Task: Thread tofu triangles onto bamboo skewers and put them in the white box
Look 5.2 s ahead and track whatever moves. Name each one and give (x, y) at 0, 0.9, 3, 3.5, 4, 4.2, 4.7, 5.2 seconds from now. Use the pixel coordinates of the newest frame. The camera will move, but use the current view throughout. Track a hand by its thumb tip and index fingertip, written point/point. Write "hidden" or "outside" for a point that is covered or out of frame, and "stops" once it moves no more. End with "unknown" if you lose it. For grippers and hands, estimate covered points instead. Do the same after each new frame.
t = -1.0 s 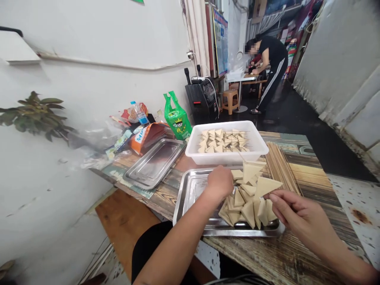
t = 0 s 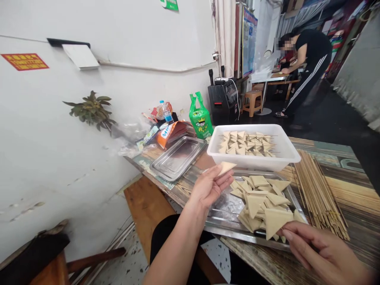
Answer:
bamboo skewer: (264, 210) (264, 209) hidden hidden (269, 207) (265, 205) (261, 202) (249, 142)
tofu triangle: (276, 220) (275, 219) hidden hidden (281, 217) (275, 214) (271, 210) (251, 141)
tofu triangle: (255, 204) (255, 203) hidden hidden (260, 202) (255, 199) (252, 198) (240, 139)
tofu triangle: (226, 168) (227, 167) (238, 174) (244, 179) (249, 179) (243, 177) (238, 179) (229, 138)
left hand: (222, 166)/(223, 165) (223, 167)/(224, 166) (232, 167)/(239, 169) (237, 173)/(245, 173) (240, 171)/(249, 166) (244, 175)/(239, 163) (243, 180)/(239, 172) (230, 192)/(228, 182)

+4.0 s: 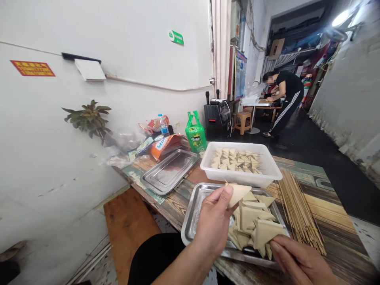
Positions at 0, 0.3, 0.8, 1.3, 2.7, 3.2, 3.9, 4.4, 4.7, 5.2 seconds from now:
bamboo skewer: (256, 222) (252, 221) (250, 218) (239, 159) hidden hidden hidden hidden hidden hidden
tofu triangle: (266, 232) (261, 230) (258, 226) (241, 158) hidden hidden hidden hidden hidden hidden
tofu triangle: (248, 217) (243, 214) (241, 214) (231, 156) hidden hidden hidden hidden hidden hidden
tofu triangle: (237, 193) (233, 192) (228, 194) (221, 154) hidden hidden hidden hidden hidden hidden
bamboo skewer: hidden hidden hidden hidden hidden (281, 203) (263, 209) (252, 219) (249, 222) (248, 222)
left hand: (230, 185)/(238, 181) (233, 189)/(229, 178) (233, 195)/(230, 187) (220, 207)/(219, 197) (227, 211)/(226, 202) (248, 205)/(245, 201) (222, 183)/(221, 180) (221, 185)/(220, 181) stops
right hand: (271, 247)/(280, 270) (268, 243)/(273, 261) (272, 244)/(263, 235) (245, 158)/(246, 158) unknown

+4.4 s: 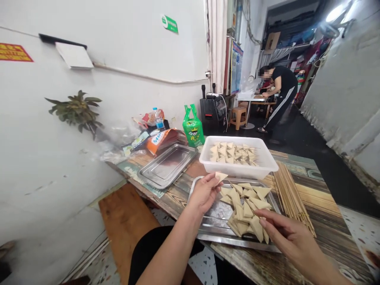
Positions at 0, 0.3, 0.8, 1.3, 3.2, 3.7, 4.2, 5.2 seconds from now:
tofu triangle: (220, 177) (220, 178) (221, 178) (218, 177) hidden hidden (204, 184) (209, 195)
right hand: (261, 223)/(253, 214) (261, 226)/(252, 217) (261, 228)/(252, 217) (262, 215)/(257, 222) unknown

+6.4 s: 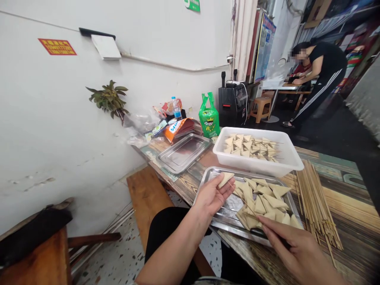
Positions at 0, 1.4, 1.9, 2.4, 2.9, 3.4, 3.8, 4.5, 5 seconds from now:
tofu triangle: (226, 179) (234, 176) (238, 177) (249, 185) (249, 185) (285, 182) (284, 182) (277, 185) (259, 202)
bamboo skewer: (252, 211) (251, 202) (254, 203) (260, 204) (255, 195) (286, 186) (285, 187) (278, 190) (263, 206)
tofu triangle: hidden hidden hidden hidden hidden hidden hidden (249, 176) (226, 165)
left hand: (224, 174)/(224, 175) (229, 170)/(232, 172) (234, 167)/(237, 171) (246, 175)/(249, 180) (246, 176)/(250, 180) (249, 175)/(248, 170) (253, 193)/(247, 185) (252, 177)/(252, 177) (224, 162)/(229, 161)
right hand: (267, 232)/(252, 216) (265, 227)/(257, 215) (267, 226)/(259, 213) (270, 222)/(263, 210) (268, 217)/(261, 211) (294, 203)/(287, 196) (294, 201)/(286, 196) (287, 208)/(279, 203) (276, 221)/(267, 214)

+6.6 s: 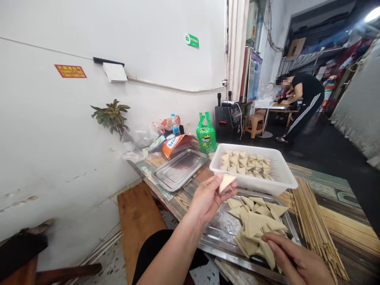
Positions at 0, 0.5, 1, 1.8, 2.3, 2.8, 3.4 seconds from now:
tofu triangle: (256, 224) hidden hidden (284, 198) (277, 200) (273, 203) (269, 203)
bamboo skewer: (260, 228) hidden hidden (283, 200) (277, 201) (273, 206) (269, 205)
tofu triangle: (226, 182) (232, 183) (246, 197) (276, 180) (268, 182) (264, 185) (259, 188)
left hand: (222, 174)/(229, 175) (228, 177)/(234, 179) (242, 189)/(248, 190) (225, 206)/(227, 199) (234, 204)/(231, 200) (230, 205)/(237, 199) (237, 208)/(243, 208)

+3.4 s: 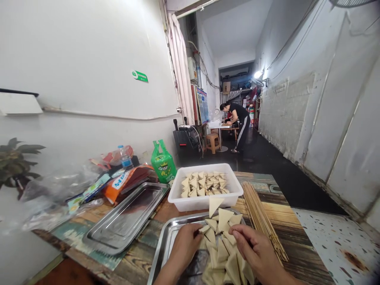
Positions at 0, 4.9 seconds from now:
tofu triangle: (204, 230) (185, 222)
left hand: (203, 235)/(209, 232) (181, 217)/(186, 216)

